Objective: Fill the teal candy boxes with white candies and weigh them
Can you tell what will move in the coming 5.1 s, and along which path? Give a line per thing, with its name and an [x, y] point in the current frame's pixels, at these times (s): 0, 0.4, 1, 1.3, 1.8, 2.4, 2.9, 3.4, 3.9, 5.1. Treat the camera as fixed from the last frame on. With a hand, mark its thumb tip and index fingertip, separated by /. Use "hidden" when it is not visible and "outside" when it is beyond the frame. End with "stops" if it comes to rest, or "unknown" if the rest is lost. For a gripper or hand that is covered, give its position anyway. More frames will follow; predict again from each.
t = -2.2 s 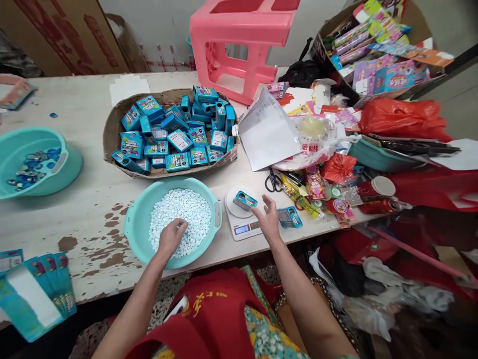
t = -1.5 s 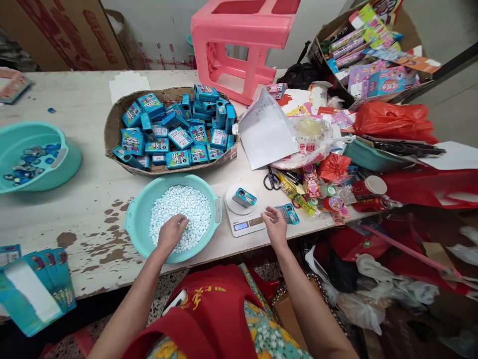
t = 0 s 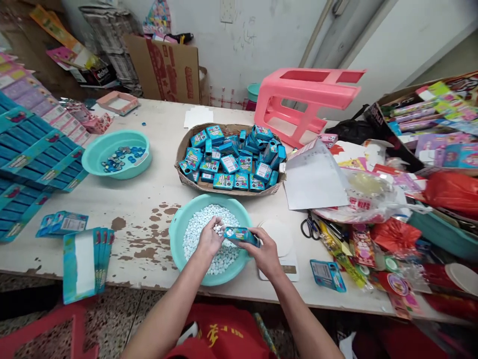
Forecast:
teal candy box: [241, 236] [283, 233] stops
teal candy box: [185, 168] [185, 168] [185, 168] [186, 170] [204, 200] [235, 251] [251, 282] [326, 313] [321, 289] [314, 286]
left hand: [216, 217]/[218, 220] [215, 218]/[215, 224] [207, 231]/[206, 237] [200, 232]/[200, 241] unknown
right hand: [241, 244]/[245, 233] [284, 239]/[291, 234] [210, 184]/[208, 174] [186, 177]/[183, 175] unknown

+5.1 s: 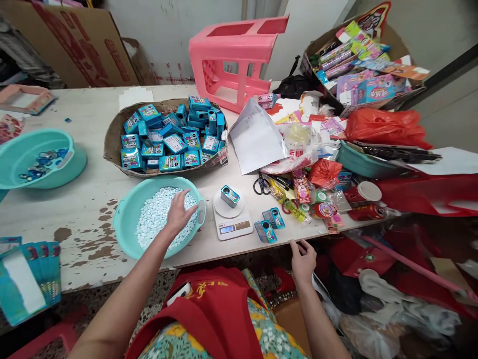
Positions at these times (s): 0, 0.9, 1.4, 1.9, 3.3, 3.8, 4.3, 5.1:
teal candy box: [230, 196] [127, 178] [103, 192] [85, 203] stops
teal candy box: [274, 217] [269, 218] [227, 197] [222, 199] [225, 204] [172, 204] [160, 213] [227, 197]
left hand: [195, 206]/[191, 192] [123, 183]/[112, 175] unknown
right hand: [293, 241]/[300, 240] [270, 214]/[276, 212] [226, 197]/[228, 189] [239, 208]/[249, 199] [210, 200]/[221, 191] [171, 212]/[179, 202] [153, 220]/[157, 208] [224, 199]/[237, 193]

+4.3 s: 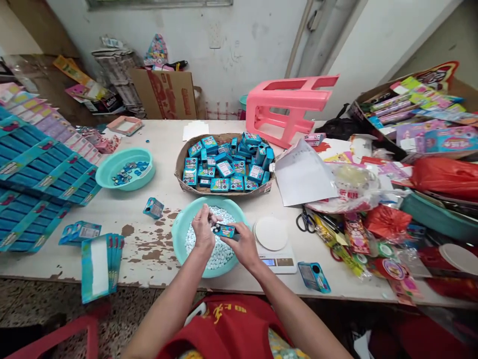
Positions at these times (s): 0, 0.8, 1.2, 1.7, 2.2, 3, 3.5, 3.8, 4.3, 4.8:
teal candy box: [226, 231] [279, 228] stops
teal candy box: hidden [223, 181] [223, 182] [253, 237] [240, 241] [214, 231] [218, 231] [220, 233] [223, 230] [232, 231]
left hand: [207, 204]/[211, 215] [227, 182]/[218, 176] [221, 183]/[224, 178] [232, 230]/[232, 225] [216, 237]/[211, 238] [197, 203]/[201, 213] [204, 202]/[207, 210] [209, 204]/[211, 211] [204, 202]/[207, 208] [225, 243]/[223, 241]
right hand: [223, 237]/[226, 226] [278, 229]/[288, 225] [273, 236]/[285, 224] [245, 238]/[254, 230] [237, 238]/[244, 234] [209, 237]/[211, 227] [215, 235]/[216, 226] [218, 237]/[218, 228] [217, 235]/[222, 225] [226, 235]/[233, 226]

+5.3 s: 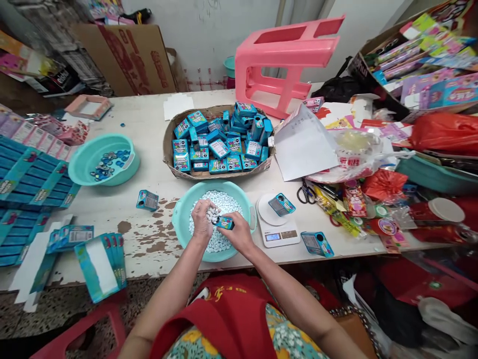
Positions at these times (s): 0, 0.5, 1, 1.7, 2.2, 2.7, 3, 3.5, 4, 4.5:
teal candy box: [282, 204] [282, 204] [282, 204] [282, 204] [282, 204] [282, 204] [282, 204] [282, 204] [283, 203] [188, 192]
teal candy box: [223, 222] [223, 217] [222, 217] [231, 220] [278, 255] [306, 252] [306, 250] [312, 252] [324, 256] [291, 214]
left hand: [209, 200]/[210, 208] [209, 194]/[208, 194] [209, 194]/[208, 198] [211, 197]/[205, 208] [229, 213]/[227, 211] [226, 226]/[223, 224] [231, 217]/[226, 221] [279, 197]/[281, 199] [283, 200]/[286, 199] [187, 198]/[184, 204]
right hand: [221, 227]/[222, 217] [219, 224]/[221, 214] [218, 222]/[220, 212] [225, 227]/[230, 214] [272, 261]/[275, 249] [301, 256]/[303, 247] [301, 254]/[302, 245] [306, 255]/[308, 246] [317, 256]/[319, 249] [288, 215]/[294, 209]

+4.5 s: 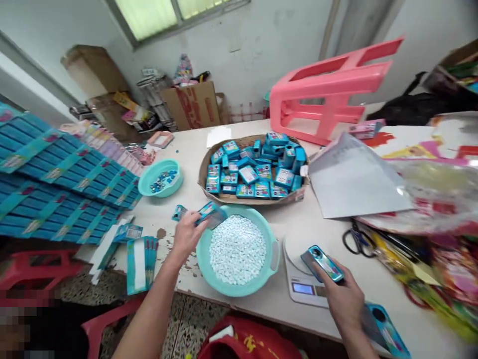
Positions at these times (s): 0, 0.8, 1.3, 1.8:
teal candy box: [211, 214] [189, 215] stops
teal candy box: [323, 264] [307, 249] [307, 249] [252, 247]
left hand: [207, 221]/[204, 225] [236, 241]/[235, 234] [245, 243]/[243, 249] [221, 217]/[222, 226]
right hand: [317, 264]/[330, 259] [318, 292]/[328, 288] [315, 277]/[333, 270] [250, 254]/[254, 242]

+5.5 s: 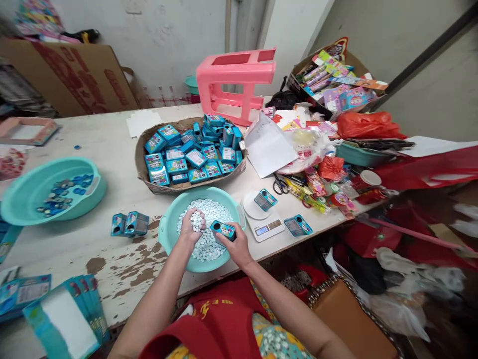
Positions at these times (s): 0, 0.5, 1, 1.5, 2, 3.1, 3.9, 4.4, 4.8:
teal candy box: [223, 230] [213, 232] [212, 229] [213, 226] [217, 221] [222, 219] [215, 221] [215, 219] [224, 221]
left hand: [199, 209]/[201, 215] [192, 205]/[196, 212] [194, 202]/[197, 210] [194, 201]/[198, 209] [201, 201]/[206, 206] [208, 226]/[206, 232] [195, 200]/[199, 204] [198, 197]/[200, 202] [191, 196]/[195, 200]
right hand: [219, 235]/[225, 226] [208, 236]/[211, 226] [206, 233]/[209, 223] [207, 231]/[209, 220] [210, 228]/[213, 216] [219, 223]/[222, 214] [210, 227]/[213, 215] [211, 225]/[212, 215] [220, 225]/[223, 213]

